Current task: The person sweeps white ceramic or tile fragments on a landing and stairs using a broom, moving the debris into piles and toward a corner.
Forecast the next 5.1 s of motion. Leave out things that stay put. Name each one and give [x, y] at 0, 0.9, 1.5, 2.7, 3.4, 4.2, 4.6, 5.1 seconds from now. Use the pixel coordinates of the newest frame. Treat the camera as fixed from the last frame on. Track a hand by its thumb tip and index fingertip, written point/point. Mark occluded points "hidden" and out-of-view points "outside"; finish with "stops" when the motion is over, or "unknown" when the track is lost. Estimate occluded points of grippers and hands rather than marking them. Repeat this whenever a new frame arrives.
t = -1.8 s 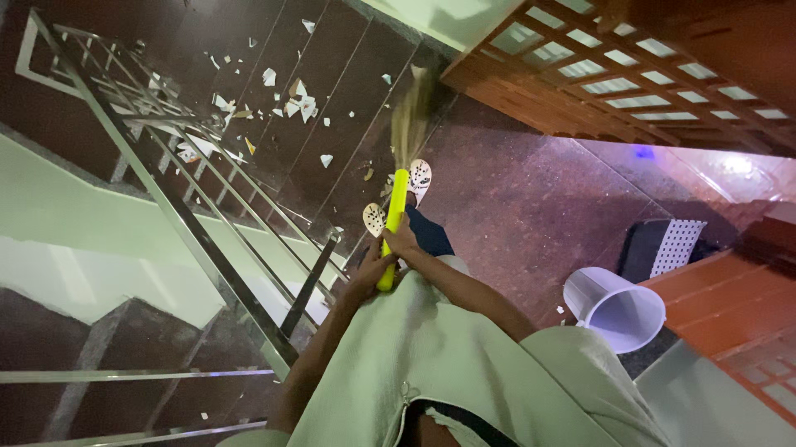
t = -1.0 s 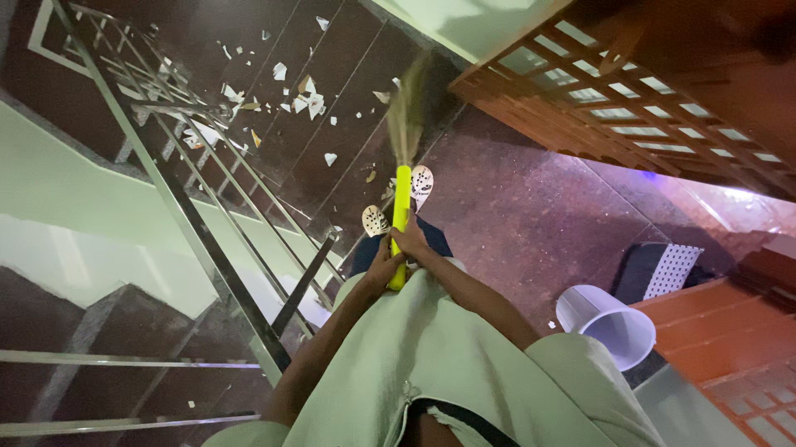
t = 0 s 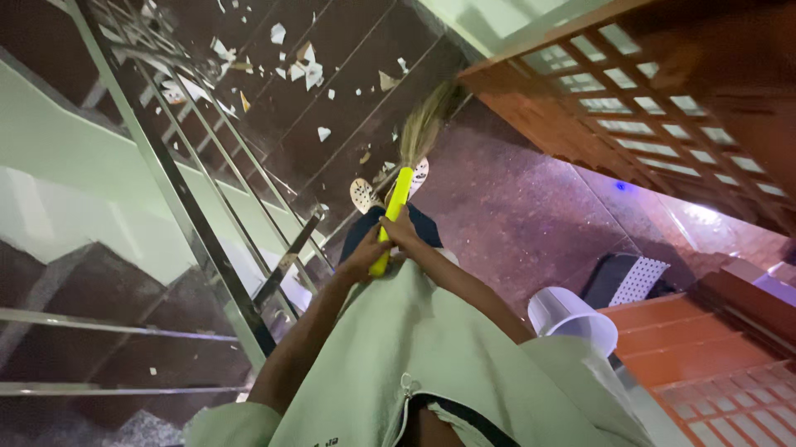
grass broom with yellow handle: [405, 176] [364, 208] [347, 217] [365, 146] [318, 134] [335, 163] [370, 144] [355, 114]
left hand: [393, 242]/[388, 223] [353, 278]/[350, 256] [349, 275]/[341, 255] [397, 212]/[384, 197] [344, 141]/[359, 134] [350, 123]/[360, 113] [367, 106]/[376, 94] [366, 69]/[379, 55]
right hand: [379, 216]/[401, 203] [340, 246]/[358, 229] [328, 251]/[339, 234] [379, 198]/[378, 175] [361, 147]/[346, 133] [367, 120]/[347, 121] [386, 95]/[378, 106] [386, 77]/[379, 81]

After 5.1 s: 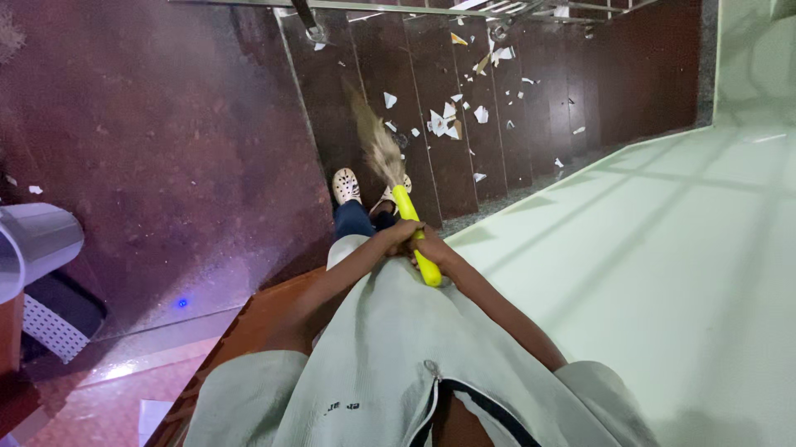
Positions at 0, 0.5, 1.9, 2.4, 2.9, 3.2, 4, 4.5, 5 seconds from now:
grass broom with yellow handle: [398, 190] [371, 182] [354, 130] [374, 132] [331, 118] [320, 105] [367, 112] [356, 113] [385, 119]
left hand: [425, 223]/[427, 238] [411, 217]/[408, 224] [375, 160]/[372, 163] [393, 189]/[394, 199] [370, 179]/[374, 195] [350, 144]/[351, 152] [383, 170]/[378, 168] [368, 155]/[369, 167] [386, 171]/[383, 173]
right hand: [411, 244]/[410, 232] [405, 245]/[402, 223] [363, 185]/[361, 167] [372, 192]/[382, 177] [365, 199]/[373, 166] [334, 169]/[344, 154] [363, 191]/[382, 168] [346, 167]/[353, 157] [358, 181]/[381, 163]

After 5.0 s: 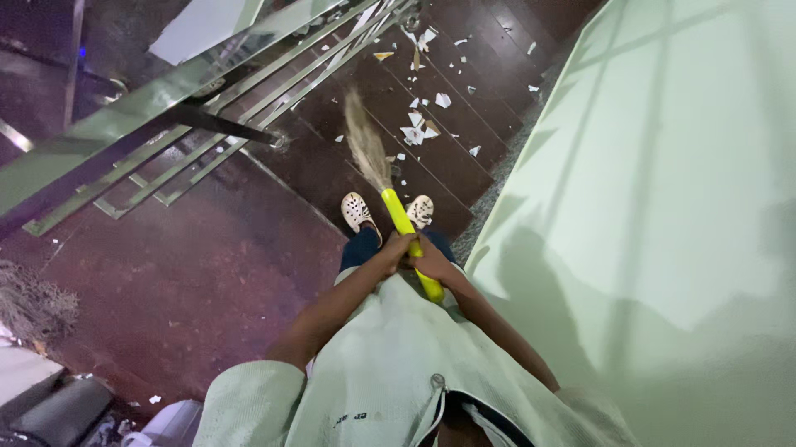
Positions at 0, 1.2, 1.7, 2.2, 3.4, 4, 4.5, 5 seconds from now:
grass broom with yellow handle: [389, 196] [396, 160] [412, 138] [378, 139] [392, 151] [414, 173] [437, 185] [418, 183]
left hand: [416, 233]/[413, 234] [433, 186]/[440, 193] [430, 170]/[431, 170] [415, 182]/[409, 177] [423, 182]/[416, 179] [445, 212]/[435, 200] [455, 216]/[452, 212] [443, 230]/[428, 219]
right hand: [404, 262]/[410, 233] [430, 206]/[426, 209] [416, 174]/[411, 173] [409, 188]/[404, 180] [415, 193]/[408, 189] [441, 222]/[439, 205] [449, 226]/[444, 216] [441, 236]/[441, 218]

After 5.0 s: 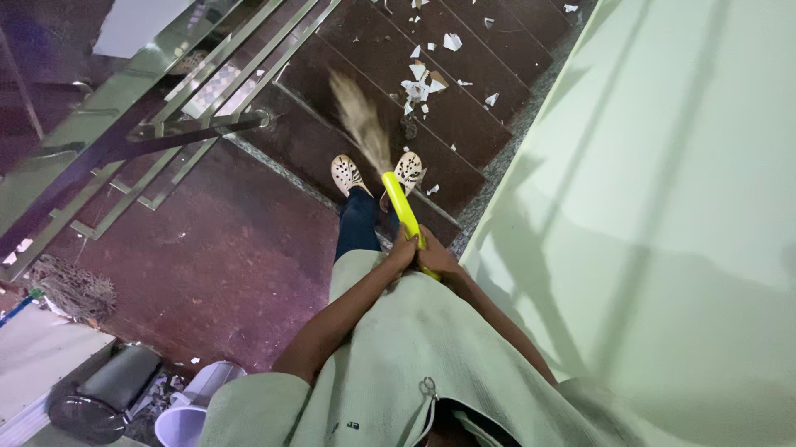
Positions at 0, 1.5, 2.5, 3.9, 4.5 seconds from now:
grass broom with yellow handle: [389, 180] [366, 105] [480, 67] [372, 158] [352, 148]
left hand: [418, 233]/[405, 218] [370, 154]/[368, 138] [439, 109]/[431, 113] [331, 152]/[327, 147] [327, 139]/[323, 130]
right hand: [415, 241]/[417, 218] [352, 164]/[359, 149] [420, 105]/[437, 108] [314, 125]/[318, 130] [328, 114]/[329, 107]

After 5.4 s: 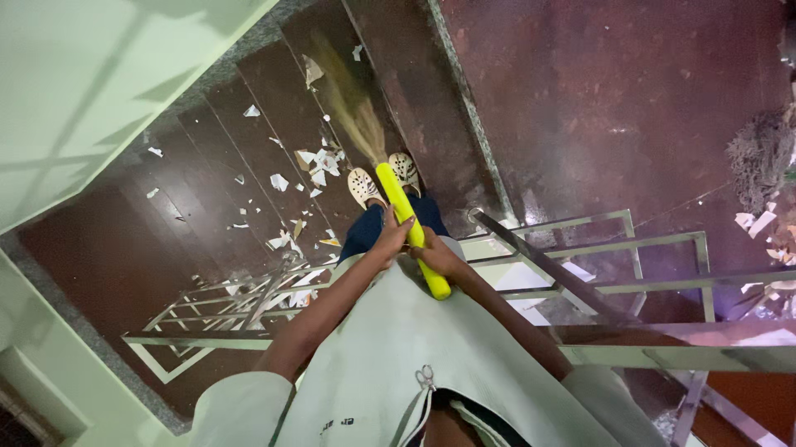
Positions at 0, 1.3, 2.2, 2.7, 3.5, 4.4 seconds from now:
grass broom with yellow handle: [384, 173] [373, 146] [319, 96] [285, 64] [232, 73] [213, 69]
left hand: [411, 221]/[394, 208] [401, 190]/[389, 184] [357, 118]/[342, 119] [314, 59]/[307, 62] [248, 79]/[262, 81] [245, 54]/[254, 50]
right hand: [413, 254]/[415, 234] [386, 214]/[398, 194] [357, 141]/[354, 134] [334, 86]/[327, 82] [254, 89]/[261, 98] [246, 62]/[255, 69]

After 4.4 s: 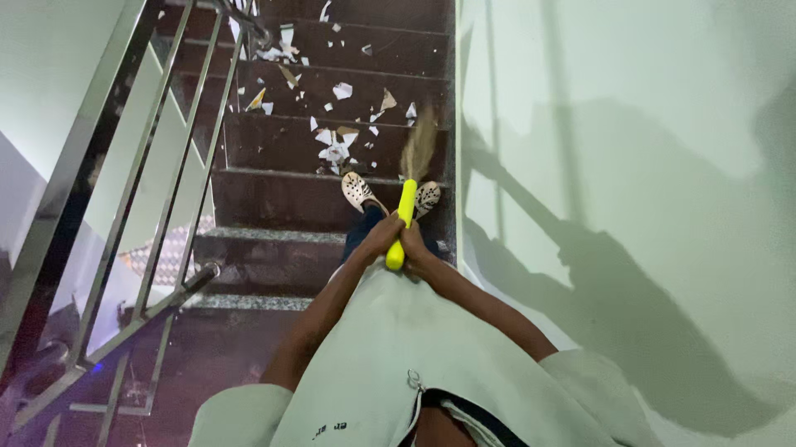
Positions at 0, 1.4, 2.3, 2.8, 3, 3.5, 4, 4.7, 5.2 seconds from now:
grass broom with yellow handle: [409, 187] [363, 180] [373, 173] [400, 194] [401, 186] [382, 178] [359, 178] [330, 174] [352, 145]
pile of white fragments: [336, 145] [336, 145] [336, 145] [312, 169] [313, 168] [314, 105] [294, 107] [291, 108] [314, 105]
left hand: [403, 221]/[406, 222] [407, 213]/[419, 221] [408, 192]/[402, 184] [441, 188]/[439, 189] [436, 191]/[432, 186] [440, 197]/[426, 192] [390, 185]/[383, 183] [378, 160]/[388, 161] [395, 146]/[401, 144]
right hand: [397, 218]/[392, 218] [406, 239]/[403, 205] [413, 206]/[404, 184] [446, 204]/[434, 192] [435, 206]/[428, 202] [444, 214]/[431, 193] [393, 200]/[387, 193] [389, 179]/[373, 165] [400, 161]/[393, 154]

